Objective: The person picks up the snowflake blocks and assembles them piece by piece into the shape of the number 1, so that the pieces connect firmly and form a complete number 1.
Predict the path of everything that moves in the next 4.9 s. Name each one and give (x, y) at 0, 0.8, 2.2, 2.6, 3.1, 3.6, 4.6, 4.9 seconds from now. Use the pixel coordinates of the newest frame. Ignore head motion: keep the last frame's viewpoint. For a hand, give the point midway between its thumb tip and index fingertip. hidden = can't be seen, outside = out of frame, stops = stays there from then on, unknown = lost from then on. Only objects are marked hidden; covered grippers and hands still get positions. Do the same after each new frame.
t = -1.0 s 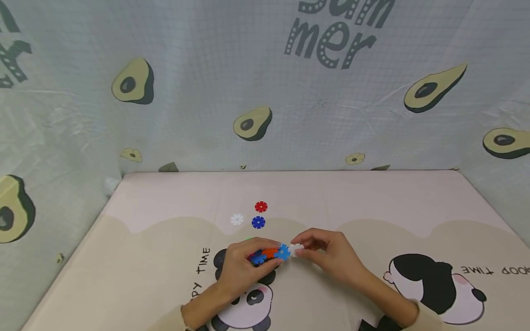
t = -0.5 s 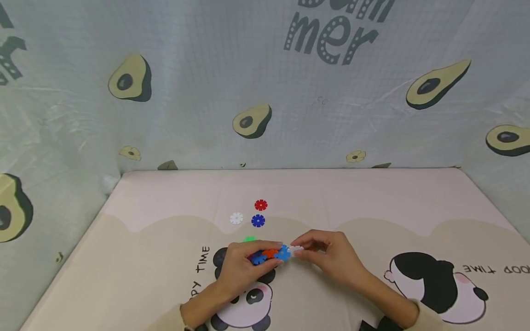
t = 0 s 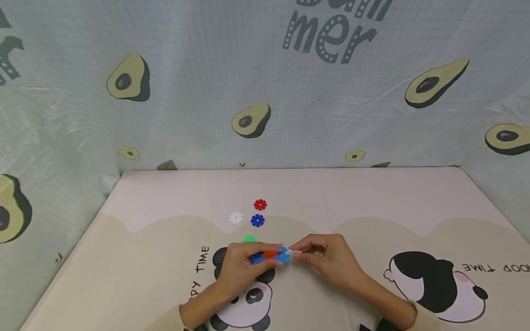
right hand: (289, 253) (290, 251) (293, 242) (287, 224) (265, 220) (256, 222) stops

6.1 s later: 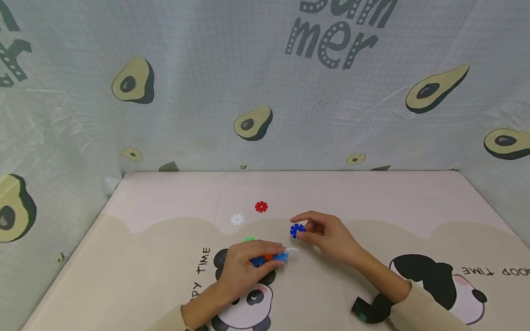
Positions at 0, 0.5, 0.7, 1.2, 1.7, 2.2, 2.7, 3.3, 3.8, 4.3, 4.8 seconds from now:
dark blue snowflake block: (297, 231) (305, 240) (304, 244) (304, 248) (304, 253) (304, 253) (303, 254) (303, 252) (301, 253) (299, 256) (298, 258)
right hand: (291, 229) (299, 238) (297, 241) (297, 246) (298, 252) (298, 253) (297, 254) (299, 251) (296, 252) (295, 254) (294, 256)

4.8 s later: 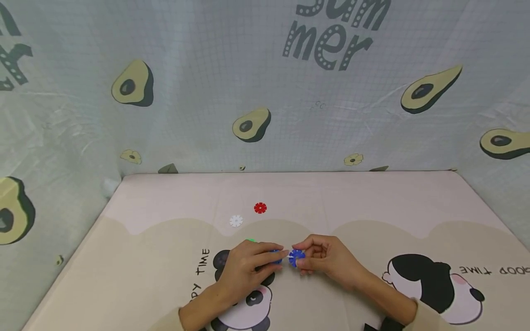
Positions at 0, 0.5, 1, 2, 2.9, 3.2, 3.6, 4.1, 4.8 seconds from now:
multicolored snowflake block chain: (274, 262) (274, 262) (276, 263) (275, 262) (274, 260) (273, 259) (270, 255) stops
white snowflake block: (287, 257) (287, 255) (289, 257) (289, 255) (287, 253) (286, 252) (282, 251) (278, 249) (278, 249)
dark blue snowflake block: (296, 258) (297, 256) (299, 259) (299, 256) (297, 254) (296, 252) (292, 249) (288, 245) (289, 245)
red snowflake block: (260, 208) (260, 208) (260, 208) (260, 207) (265, 209) (273, 211) (290, 219) (303, 235) (303, 242)
left hand: (281, 260) (281, 259) (281, 261) (282, 257) (281, 257) (281, 255) (278, 251) stops
right hand: (292, 257) (297, 234) (273, 210) (256, 206) (261, 209) (269, 210) (286, 219) (299, 234) (301, 244)

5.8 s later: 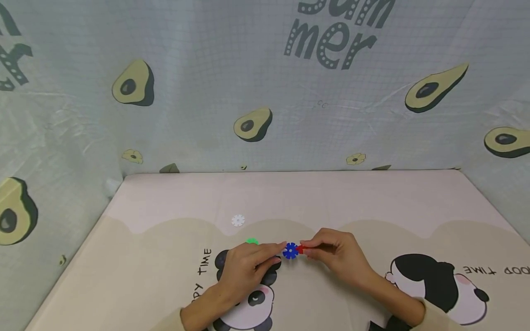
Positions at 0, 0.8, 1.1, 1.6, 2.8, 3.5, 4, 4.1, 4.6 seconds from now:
dark blue snowflake block: (290, 250) (290, 251) (291, 250) (291, 253) (280, 259) stops
red snowflake block: (302, 248) (301, 250) (302, 248) (302, 250) (293, 254) (292, 257) stops
left hand: (279, 251) (279, 251) (280, 251) (282, 254) (282, 257) stops
right hand: (301, 250) (299, 252) (299, 251) (299, 252) (295, 250) (272, 224) (245, 229) (243, 229) (237, 226)

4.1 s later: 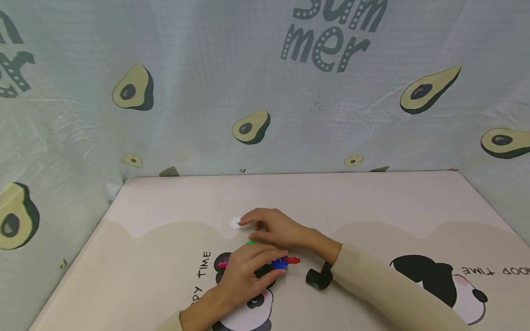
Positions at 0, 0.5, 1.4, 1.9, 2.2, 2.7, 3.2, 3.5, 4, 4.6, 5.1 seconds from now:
red snowflake block: (293, 260) (292, 260) (292, 259) (290, 255) (290, 254) (289, 253) (288, 251) (288, 251) (289, 255) stops
white snowflake block: (237, 222) (237, 224) (256, 223) (263, 225) (272, 224) (291, 229) (304, 242) (304, 247) (301, 255) stops
right hand: (242, 231) (236, 228) (251, 225) (259, 225) (267, 225) (285, 229) (299, 242) (300, 245) (296, 252) stops

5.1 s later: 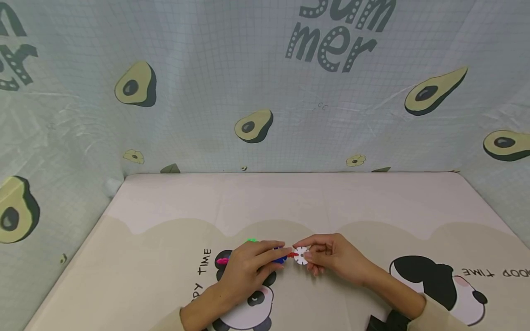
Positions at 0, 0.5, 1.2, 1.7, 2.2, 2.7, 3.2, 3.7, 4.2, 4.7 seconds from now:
multicolored snowflake block chain: (266, 261) (267, 259) (271, 244) (277, 236) (279, 235) (272, 239) (255, 249) (246, 250) (231, 249) (218, 249)
white snowflake block: hidden hidden (281, 240) (289, 231) (290, 231) (283, 234) (259, 246) hidden hidden hidden
dark blue snowflake block: (281, 259) (281, 257) (292, 240) (301, 231) (301, 230) (294, 235) (270, 247) (254, 248) (238, 246) (224, 247)
red snowflake block: (291, 255) (293, 252) (304, 238) (312, 229) (313, 228) (306, 233) (281, 244) (265, 243) (249, 240) (235, 241)
white snowflake block: (301, 256) (303, 253) (315, 238) (323, 229) (324, 228) (317, 232) (292, 244) (276, 242) (261, 239) (247, 239)
left hand: (284, 259) (284, 257) (262, 235) (251, 233) (253, 235) (262, 243) (269, 249) (260, 251) (244, 247) (232, 248)
right hand: (296, 252) (297, 249) (309, 234) (317, 225) (318, 224) (311, 229) (287, 239) (272, 238) (263, 234) (246, 242)

